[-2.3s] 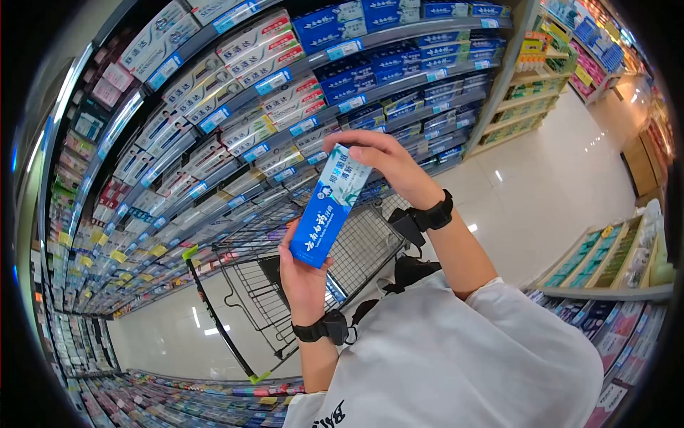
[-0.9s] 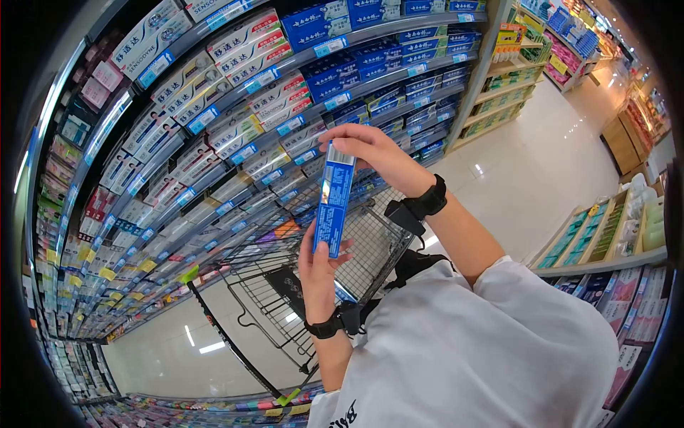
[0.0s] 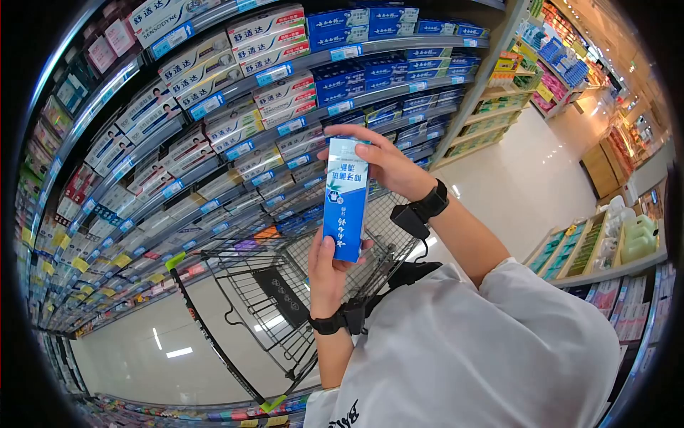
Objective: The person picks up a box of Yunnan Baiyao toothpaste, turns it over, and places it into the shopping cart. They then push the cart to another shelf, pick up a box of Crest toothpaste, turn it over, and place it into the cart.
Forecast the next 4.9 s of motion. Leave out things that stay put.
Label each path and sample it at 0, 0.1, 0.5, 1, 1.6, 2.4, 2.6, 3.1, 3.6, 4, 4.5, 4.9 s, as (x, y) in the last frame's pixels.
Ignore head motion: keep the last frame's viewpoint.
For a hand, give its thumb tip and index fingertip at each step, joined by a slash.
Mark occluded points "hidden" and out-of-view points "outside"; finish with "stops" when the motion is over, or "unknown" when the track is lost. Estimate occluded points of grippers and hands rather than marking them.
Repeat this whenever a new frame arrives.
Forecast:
blue toothpaste box with pale floral end: (346, 199) (340, 200) (332, 194) (337, 186) (394, 140) (463, 115) (467, 119) (472, 124) (463, 126) (461, 131) (461, 132) (457, 139)
left hand: (326, 234)/(341, 218) (321, 235)/(337, 218) (337, 236)/(316, 213) (324, 227)/(317, 209) (390, 179)/(379, 174) (460, 134)/(432, 132) (476, 155)/(443, 124) (481, 163)/(444, 139) (473, 157)/(437, 138) (446, 151)/(440, 150) (446, 155)/(431, 150) (421, 169)/(413, 156)
right hand: (358, 145)/(329, 133) (349, 150)/(323, 135) (332, 148)/(320, 136) (337, 137)/(322, 131) (411, 104)/(393, 103) (477, 84)/(457, 80) (475, 88)/(460, 82) (482, 89)/(464, 80) (468, 86)/(447, 84) (473, 89)/(449, 88) (480, 99)/(455, 88) (504, 138)/(484, 103)

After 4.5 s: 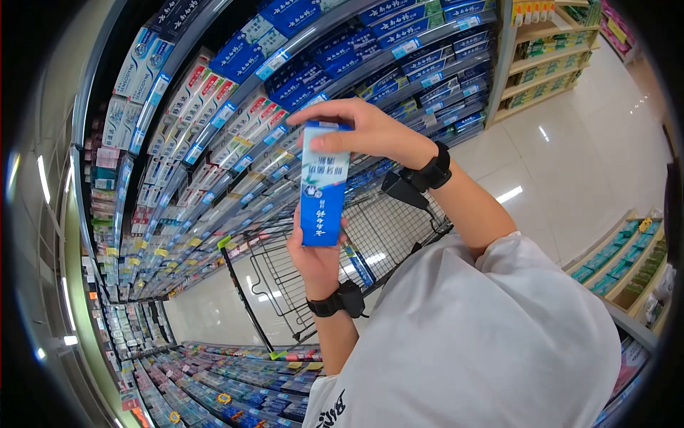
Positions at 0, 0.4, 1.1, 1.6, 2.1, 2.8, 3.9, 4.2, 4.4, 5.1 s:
blue toothpaste box with pale floral end: (324, 184) (314, 198) (337, 198) (336, 190) (334, 180) (302, 214) (239, 224) (246, 179) (242, 109) (218, 34)
left hand: (293, 226)/(312, 200) (292, 228)/(304, 202) (299, 223)/(338, 202) (303, 221)/(341, 205) (307, 219)/(334, 204) (269, 244)/(280, 229) (239, 242)/(226, 219) (233, 205)/(215, 182) (235, 141)/(214, 131) (199, 68)/(189, 67)
right hand: (311, 147)/(297, 126) (327, 221)/(278, 180) (325, 142)/(327, 155) (328, 142)/(329, 154) (331, 143)/(308, 128) (330, 199)/(312, 193) (266, 215)/(236, 194) (281, 154)/(276, 127) (271, 93)/(266, 63) (245, 14)/outside

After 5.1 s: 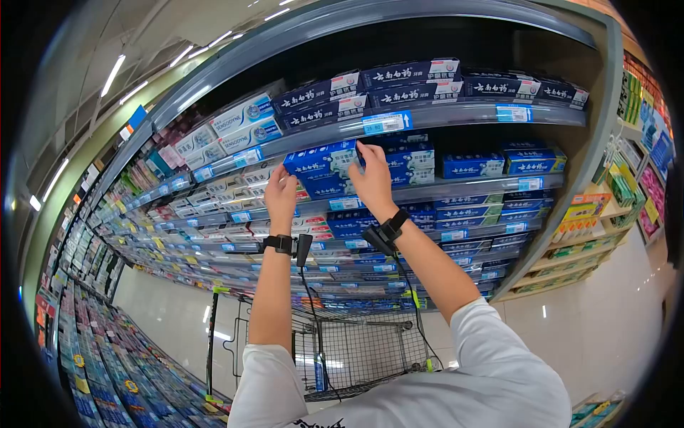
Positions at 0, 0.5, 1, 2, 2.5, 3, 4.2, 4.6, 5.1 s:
blue toothpaste box with lime-green end: (320, 372) (320, 372) (320, 372) (325, 369) (335, 366) (332, 363) (320, 334) (285, 365) (305, 385)
left hand: (291, 176)/(283, 164) (302, 176)/(290, 159) (302, 211)/(289, 190) (336, 385)/(338, 384) (354, 394)/(348, 388) (326, 371)/(330, 377) (284, 360)/(287, 355) (257, 382)/(257, 361) (275, 395)/(271, 371)
right hand: (353, 164)/(361, 142) (352, 162)/(361, 137) (356, 168)/(361, 143) (316, 355)/(315, 347) (319, 349)/(321, 346) (338, 352)/(341, 345) (358, 322)/(359, 311) (333, 362)/(337, 352) (366, 382)/(365, 370)

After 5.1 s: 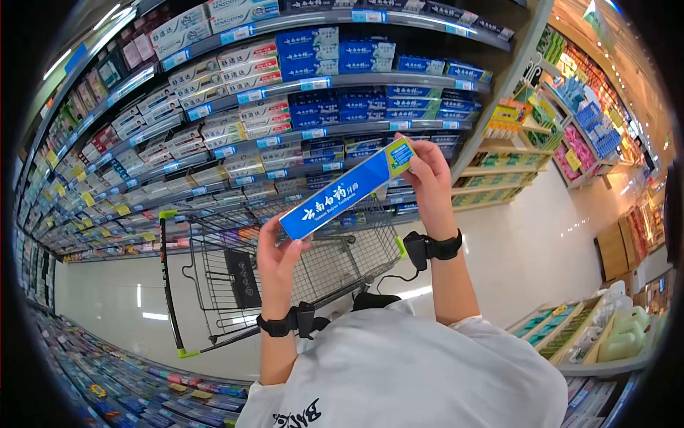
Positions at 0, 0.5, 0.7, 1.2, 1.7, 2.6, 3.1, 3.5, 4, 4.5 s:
blue toothpaste box with lime-green end: (346, 189) (351, 191) (343, 192) (337, 205) (339, 209) (343, 209) (373, 192) (428, 168) (460, 159) (475, 153)
left hand: (298, 240)/(283, 215) (303, 241)/(285, 216) (300, 249)/(287, 225) (294, 256)/(301, 238) (300, 258)/(306, 240) (305, 254)/(312, 239) (333, 236)/(337, 223) (388, 203)/(388, 197) (453, 205)/(432, 182) (464, 196)/(445, 172)
right hand: (414, 154)/(408, 144) (414, 161)/(409, 144) (402, 160)/(396, 139) (371, 155)/(354, 144) (379, 160)/(363, 150) (374, 159)/(358, 157) (404, 146)/(388, 144) (461, 131)/(435, 124) (483, 127)/(465, 118) (498, 123)/(482, 116)

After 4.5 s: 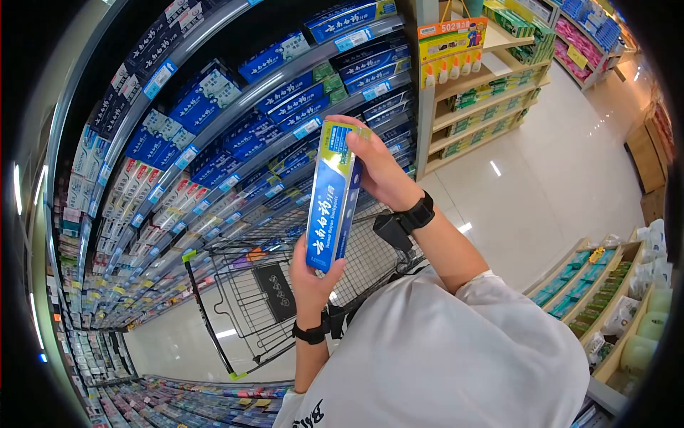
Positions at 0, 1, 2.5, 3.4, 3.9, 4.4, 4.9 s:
left hand: (342, 260)/(312, 231) (337, 251)/(307, 225) (359, 260)/(342, 238) (356, 261)/(338, 237) (346, 263)/(332, 234) (342, 264)/(335, 238) (346, 253)/(310, 228)
right hand: (347, 134)/(331, 122) (357, 140)/(331, 116) (354, 128)/(332, 137) (344, 140)/(326, 145) (340, 146)/(326, 139) (341, 150)/(326, 139) (332, 153)/(320, 141)

